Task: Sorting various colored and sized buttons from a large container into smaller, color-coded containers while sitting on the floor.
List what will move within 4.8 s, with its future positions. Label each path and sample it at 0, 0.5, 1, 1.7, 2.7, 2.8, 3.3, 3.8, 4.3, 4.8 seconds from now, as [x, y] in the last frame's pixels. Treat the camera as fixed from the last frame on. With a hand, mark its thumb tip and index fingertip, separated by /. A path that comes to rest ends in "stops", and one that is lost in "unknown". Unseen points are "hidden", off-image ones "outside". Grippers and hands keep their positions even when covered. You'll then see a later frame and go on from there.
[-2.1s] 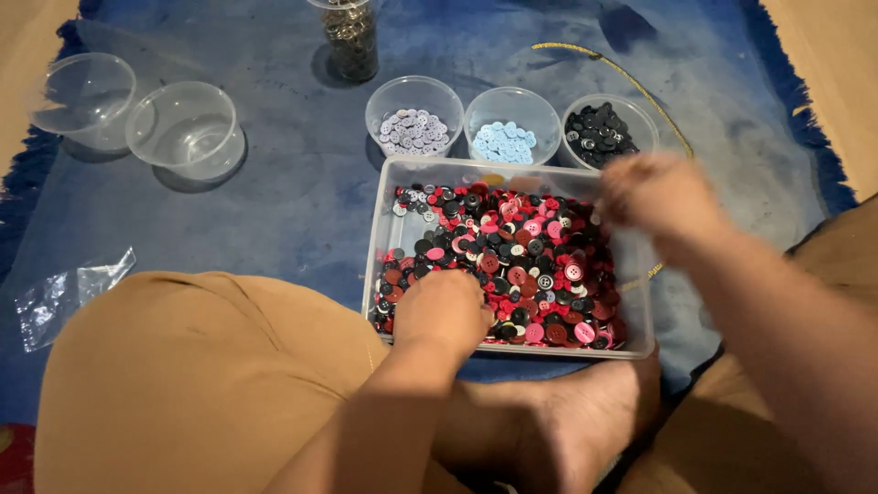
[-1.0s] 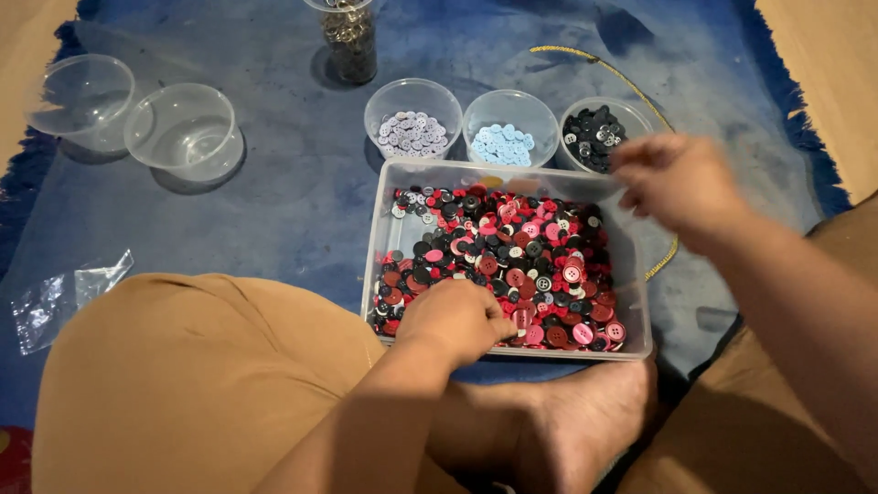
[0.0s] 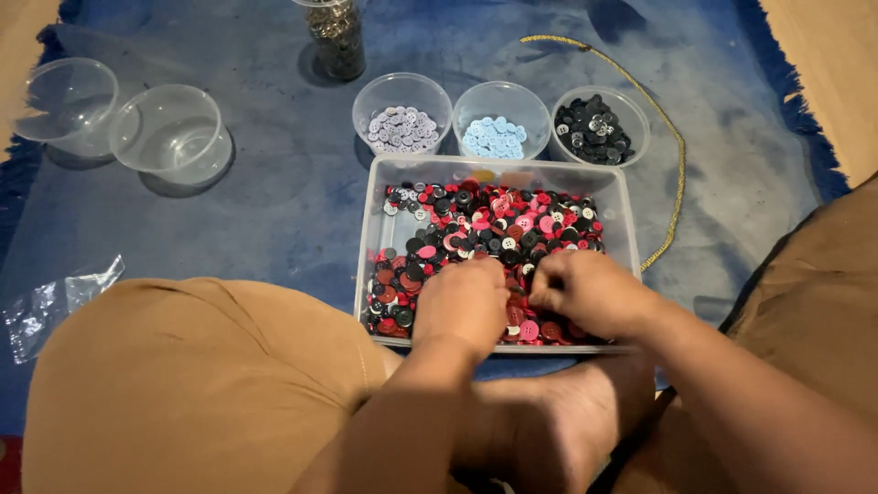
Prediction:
left hand: [491, 289]/[491, 302] [509, 296]/[521, 293] [509, 291]/[518, 290] [508, 299]/[503, 269] [529, 317]/[523, 293] [519, 307]/[524, 303] [517, 307]/[513, 284] [509, 308]/[507, 293] [507, 281]/[504, 238] [503, 302]/[504, 292]
right hand: [538, 307]/[544, 307] [534, 294]/[540, 294] [536, 290]/[533, 289] [572, 232]/[566, 232] [543, 295]/[533, 286] [541, 293]/[540, 278] [551, 291]/[544, 285] [627, 149]/[629, 134] [497, 308]/[478, 281] [557, 246]/[545, 233]

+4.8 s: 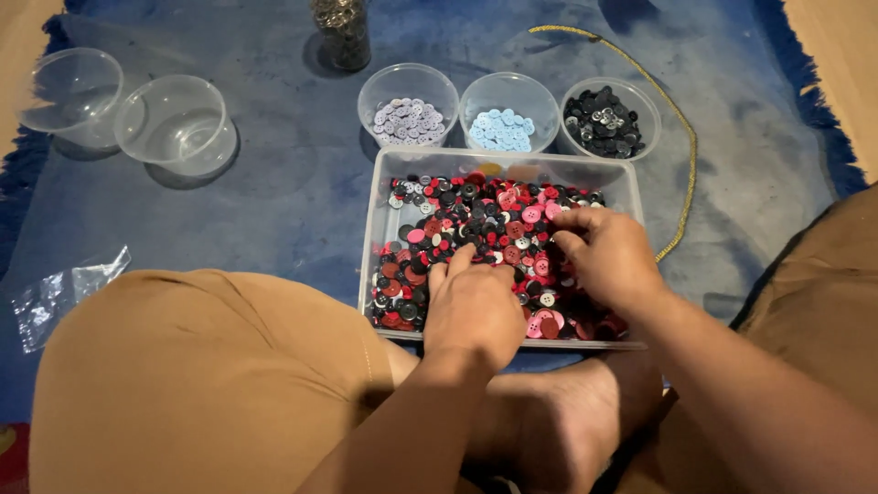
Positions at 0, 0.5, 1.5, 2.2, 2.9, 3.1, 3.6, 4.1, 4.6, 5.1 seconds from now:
small black button: hidden [523, 263] [568, 245] hidden hidden hidden hidden hidden hidden hidden
left hand: [510, 294]/[511, 285] [516, 282]/[508, 260] [520, 288]/[529, 275] [525, 275]/[528, 267] [508, 275]/[515, 265] [512, 275]/[516, 268] [526, 269]/[533, 254] [515, 264]/[512, 269] [511, 269]/[509, 275] [525, 276]/[537, 274]
right hand: [565, 239]/[553, 226] [534, 276]/[530, 273] [578, 232]/[578, 233] [565, 223]/[567, 217] [560, 267]/[552, 249] [540, 274]/[533, 256] [571, 252]/[566, 259] [596, 198]/[592, 207] [603, 171]/[602, 186] [546, 272]/[539, 265]

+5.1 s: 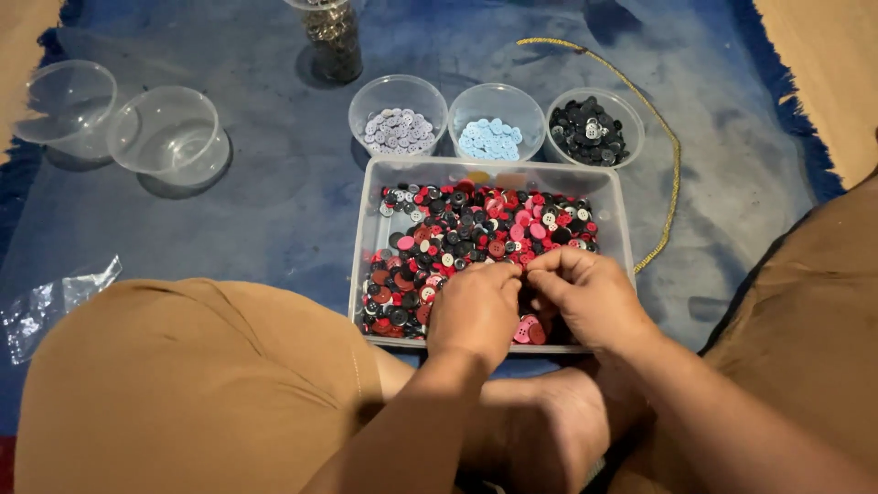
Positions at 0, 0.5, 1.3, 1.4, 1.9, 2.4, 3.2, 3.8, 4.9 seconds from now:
left hand: [513, 281]/[524, 278] [496, 277]/[507, 262] [512, 284]/[519, 279] [510, 282]/[517, 278] [521, 287]/[515, 269] [490, 288]/[487, 269] [489, 288]/[481, 299] [495, 283]/[489, 289] [484, 301]/[495, 271]
right hand: [534, 276]/[526, 270] [602, 198]/[598, 195] [525, 282]/[524, 268] [523, 285]/[521, 266] [588, 192]/[589, 187] [609, 149]/[603, 142] [529, 272]/[532, 281] [537, 223]/[528, 218] [603, 137]/[605, 135]

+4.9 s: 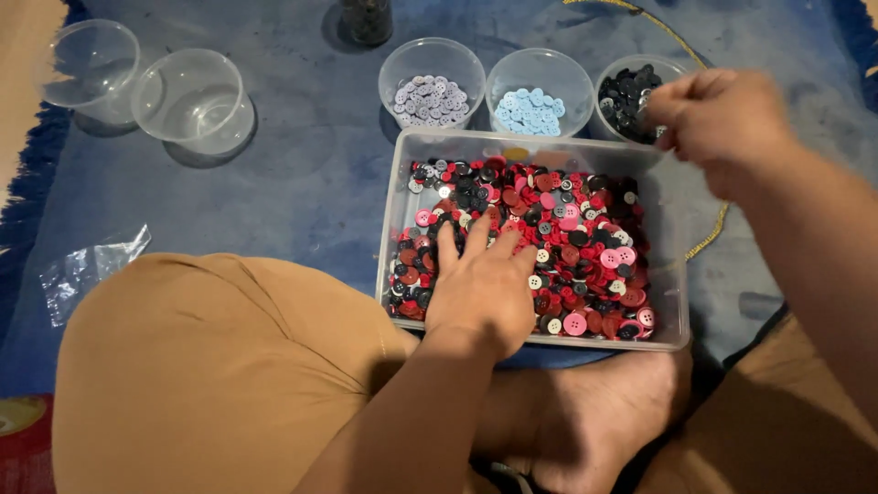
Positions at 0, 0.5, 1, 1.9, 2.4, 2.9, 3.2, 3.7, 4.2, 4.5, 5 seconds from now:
left hand: [511, 289]/[524, 257] [521, 283]/[523, 268] [521, 289]/[519, 274] [527, 258]/[522, 261] [529, 255]/[535, 255] [528, 261]/[534, 254] [538, 270]/[542, 256] [533, 270]/[547, 277] [532, 265]/[535, 256] [529, 269]/[537, 256] [513, 264]/[524, 266]
right hand: [654, 113]/[656, 110] [546, 235]/[535, 219] [547, 264]/[539, 254] [574, 238]/[569, 241] [538, 246]/[557, 243] [557, 245]/[559, 245] [561, 263]/[557, 265] [550, 268]/[544, 263] [693, 73]/[703, 92] [643, 131]/[643, 116] [548, 249]/[543, 246]

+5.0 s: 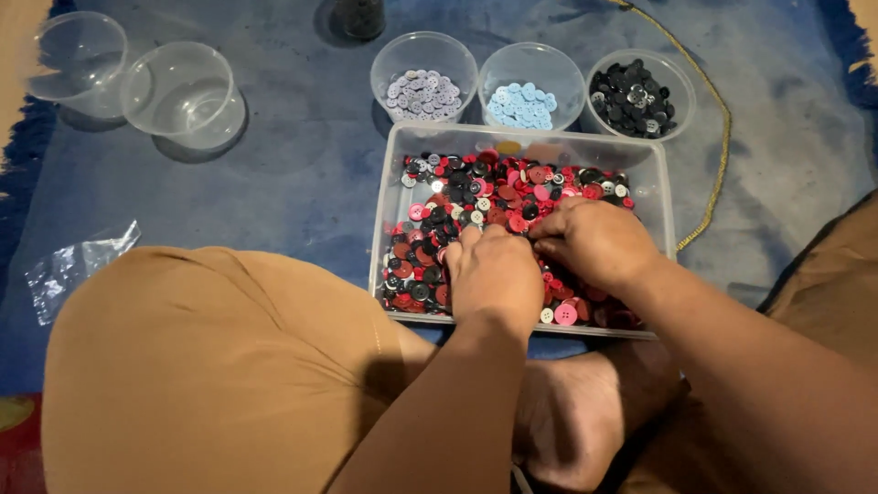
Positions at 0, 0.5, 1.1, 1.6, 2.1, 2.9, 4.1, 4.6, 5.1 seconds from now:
left hand: [509, 260]/[520, 262] [517, 253]/[515, 257] [517, 235]/[516, 233] [517, 232]/[513, 238] [524, 246]/[521, 252] [531, 220]/[529, 230] [515, 274]/[518, 271] [540, 282]/[525, 294] [524, 228]/[523, 236]
right hand: [544, 246]/[538, 242] [550, 236]/[542, 235] [572, 216]/[566, 214] [539, 241]/[539, 231] [553, 240]/[557, 235] [558, 239]/[557, 233] [680, 117]/[672, 112] [554, 253]/[547, 248] [557, 235]/[554, 242]

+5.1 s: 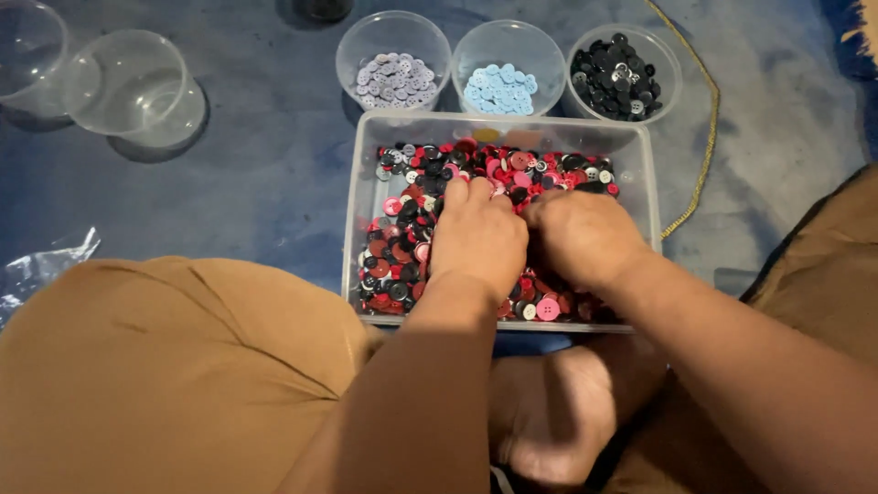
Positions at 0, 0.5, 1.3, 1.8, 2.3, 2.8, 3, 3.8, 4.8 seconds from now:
shiny black button: hidden hidden hidden hidden hidden hidden [555, 199] [575, 153] hidden
left hand: [504, 223]/[504, 232] [498, 237]/[496, 242] [487, 274]/[481, 233] [457, 261]/[447, 241] [453, 270]/[455, 269] [460, 266]/[465, 250] [463, 270]/[466, 254] [468, 269]/[461, 266] [470, 270]/[461, 268]
right hand: [539, 229]/[536, 236] [540, 236]/[536, 249] [549, 250]/[539, 246] [681, 81]/[675, 63] [571, 202]/[560, 193] [541, 218]/[551, 226] [557, 209]/[555, 193] [588, 154]/[579, 146] [559, 200]/[555, 193]

